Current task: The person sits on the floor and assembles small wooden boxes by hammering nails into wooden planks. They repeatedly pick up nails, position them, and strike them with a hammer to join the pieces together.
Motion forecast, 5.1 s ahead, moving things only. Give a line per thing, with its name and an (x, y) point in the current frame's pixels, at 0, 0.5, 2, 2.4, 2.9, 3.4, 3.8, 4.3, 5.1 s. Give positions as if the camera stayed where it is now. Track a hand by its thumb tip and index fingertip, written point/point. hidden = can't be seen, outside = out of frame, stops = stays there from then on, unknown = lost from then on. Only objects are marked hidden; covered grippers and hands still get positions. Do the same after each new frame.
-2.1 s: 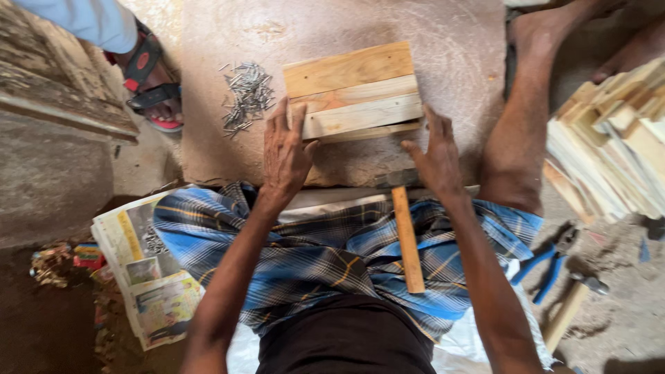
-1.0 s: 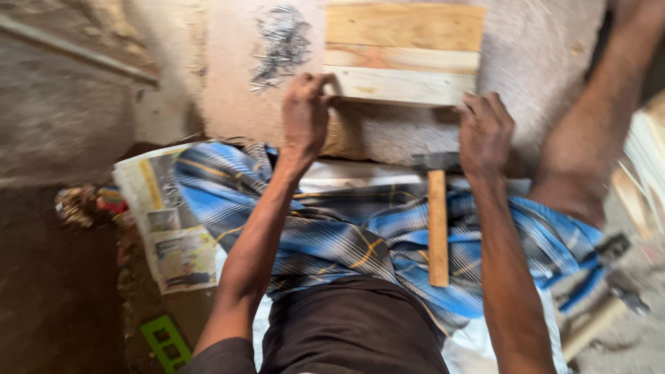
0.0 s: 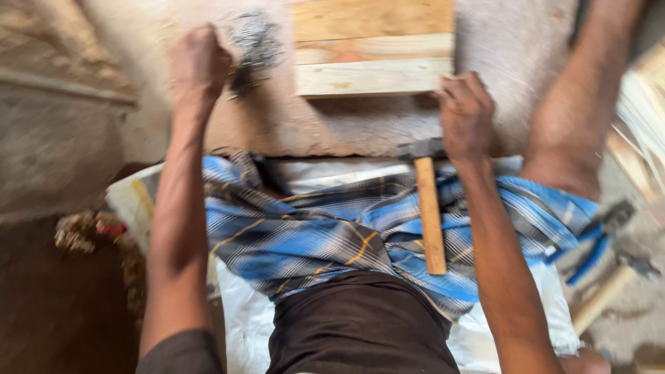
small wooden plank box: (374, 44) (374, 44) (374, 44) (374, 44) (374, 44) (368, 39) (362, 47) stops
square-headed hammer with wooden handle: (428, 201) (428, 201) (580, 107) (439, 123) (440, 164) (406, 211) (406, 211) (406, 211) (409, 194)
left hand: (210, 50)/(214, 54) (403, 78)/(408, 72) (379, 79)/(390, 67) (370, 77)/(382, 54) (379, 83)/(392, 60) (308, 4)/(303, 0) (325, 119)/(308, 99) (250, 48)/(245, 47) (338, 61)/(339, 57)
right hand: (435, 93)/(437, 79) (432, 92)/(435, 84) (454, 179)/(483, 142) (425, 151)/(440, 110) (416, 193)/(443, 157) (378, 114)/(392, 96) (387, 107)/(395, 96) (394, 118)/(398, 117) (395, 203)/(422, 174)

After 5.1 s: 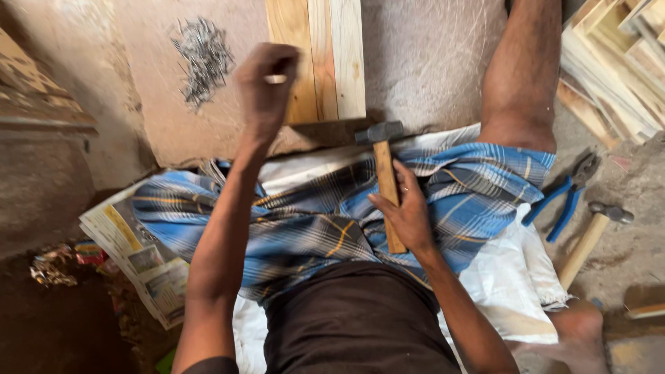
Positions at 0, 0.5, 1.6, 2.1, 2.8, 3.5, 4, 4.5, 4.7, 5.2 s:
small wooden plank box: (320, 54) (320, 54) (320, 54) (320, 54) (310, 64) (306, 90) (314, 61) (322, 60) (323, 51) (318, 50)
square-headed hammer with wooden handle: (387, 182) (387, 182) (475, 124) (525, 96) (397, 162) (382, 178) stops
left hand: (293, 61)/(292, 57) (350, 72)/(362, 67) (331, 108)/(327, 81) (317, 117)/(322, 91) (290, 84)/(263, 56) (396, 163)/(383, 118) (280, 110)/(259, 50) (277, 104)/(265, 74) (275, 104)/(265, 74) (202, 73)/(197, 73)
right hand: (375, 194)/(397, 160) (373, 203)/(388, 166) (430, 181)/(459, 159) (446, 151)/(460, 145) (393, 174)/(410, 142) (352, 35)/(348, 6) (352, 111)/(377, 51) (381, 95)/(389, 68) (384, 88)/(388, 65) (397, 65)/(401, 40)

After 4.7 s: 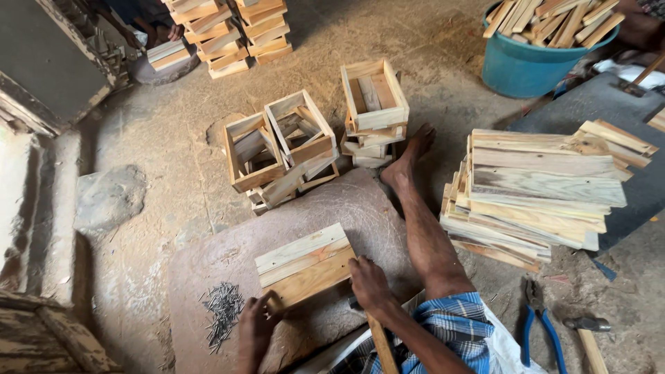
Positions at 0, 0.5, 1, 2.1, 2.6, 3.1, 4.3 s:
square-headed hammer with wooden handle: (378, 338) (378, 338) (378, 338) (371, 321) (358, 283) (442, 297) (378, 334)
left hand: (283, 314)/(273, 295) (229, 311)/(226, 312) (222, 302)/(225, 301) (333, 275)/(330, 270) (335, 276)/(330, 272) (321, 279)/(321, 265) (299, 307)/(297, 241)
right hand: (354, 277)/(351, 262) (356, 260)/(353, 246) (355, 274)/(348, 255) (359, 333)/(371, 299) (360, 310)/(360, 275) (378, 310)/(379, 290) (375, 363)/(380, 320)

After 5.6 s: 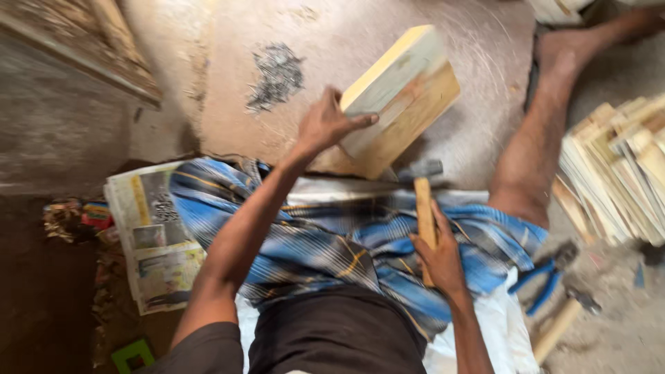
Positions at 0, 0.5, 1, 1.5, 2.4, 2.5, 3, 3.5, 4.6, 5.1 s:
small wooden plank box: (400, 101) (406, 117) (406, 117) (406, 117) (406, 117) (406, 117) (406, 117) (406, 117) (393, 91) (380, 105)
square-headed hammer with wooden handle: (425, 213) (452, 224) (442, 221) (433, 219) (464, 187) (477, 173) (517, 167) (514, 151) (482, 192) (482, 192)
left hand: (375, 121)/(341, 103) (274, 96)/(266, 93) (266, 90)/(266, 92) (288, 83)/(289, 76) (414, 134)/(418, 123) (414, 134)/(416, 126) (396, 126)/(408, 109) (389, 125)/(403, 96) (373, 51)/(371, 22) (291, 85)/(287, 74)
right hand: (411, 236)/(431, 199) (398, 179)/(414, 155) (416, 173)/(437, 146) (408, 240)/(431, 213) (434, 221)/(471, 191) (443, 216)/(480, 187) (473, 216)/(510, 199) (465, 205)/(494, 187) (396, 146)/(408, 137) (423, 144)/(453, 121)

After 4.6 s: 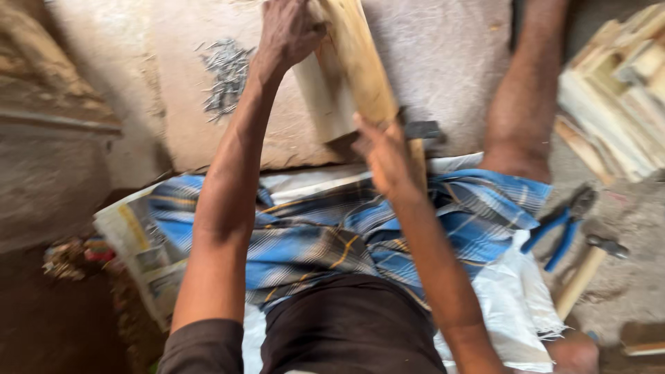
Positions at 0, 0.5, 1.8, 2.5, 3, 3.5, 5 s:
small wooden plank box: (341, 64) (329, 84) stops
square-headed hammer with wooden handle: (419, 166) (419, 166) (490, 172) (458, 68) (434, 23) (416, 17) (446, 127)
left hand: (313, 24)/outside (233, 85)/(226, 74) (369, 60)/(370, 56) (393, 60)/(385, 61) (384, 57)/(385, 49) (370, 45)/(371, 38) (231, 65)/(231, 62)
right hand: (356, 123)/(371, 109) (387, 113)/(416, 80) (416, 203)/(442, 172) (431, 165)/(468, 122) (444, 138)/(471, 99) (441, 118)/(461, 79) (410, 191)/(441, 153)

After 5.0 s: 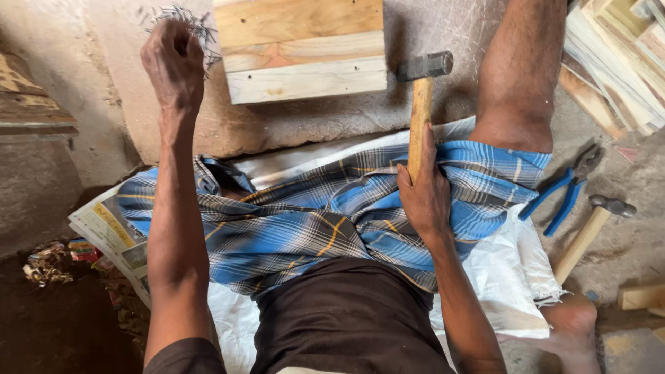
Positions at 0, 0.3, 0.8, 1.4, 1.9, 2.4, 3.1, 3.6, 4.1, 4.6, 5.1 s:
square-headed hammer with wooden handle: (421, 114) (420, 106) (418, 103) (448, 78) (568, 96) (422, 90) (407, 160) (407, 154) (410, 156) (410, 156) (392, 167)
left hand: (186, 32)/(186, 28) (297, 44)/(311, 22) (375, 40)/(378, 35) (373, 45)/(367, 28) (346, 42)/(348, 22) (326, 41)/(321, 2) (204, 59)/(208, 59) (193, 38)/(191, 24) (375, 66)/(379, 59) (381, 63)/(375, 56) (489, 86)/(498, 72)
right hand: (398, 168)/(432, 124) (397, 165)/(430, 122) (397, 161)/(431, 114) (419, 142)/(460, 106) (452, 168)/(493, 131) (407, 157)/(423, 124) (386, 182)/(412, 148) (388, 179)/(414, 145) (391, 174)/(417, 138) (391, 171)/(414, 137) (380, 171)/(401, 146)

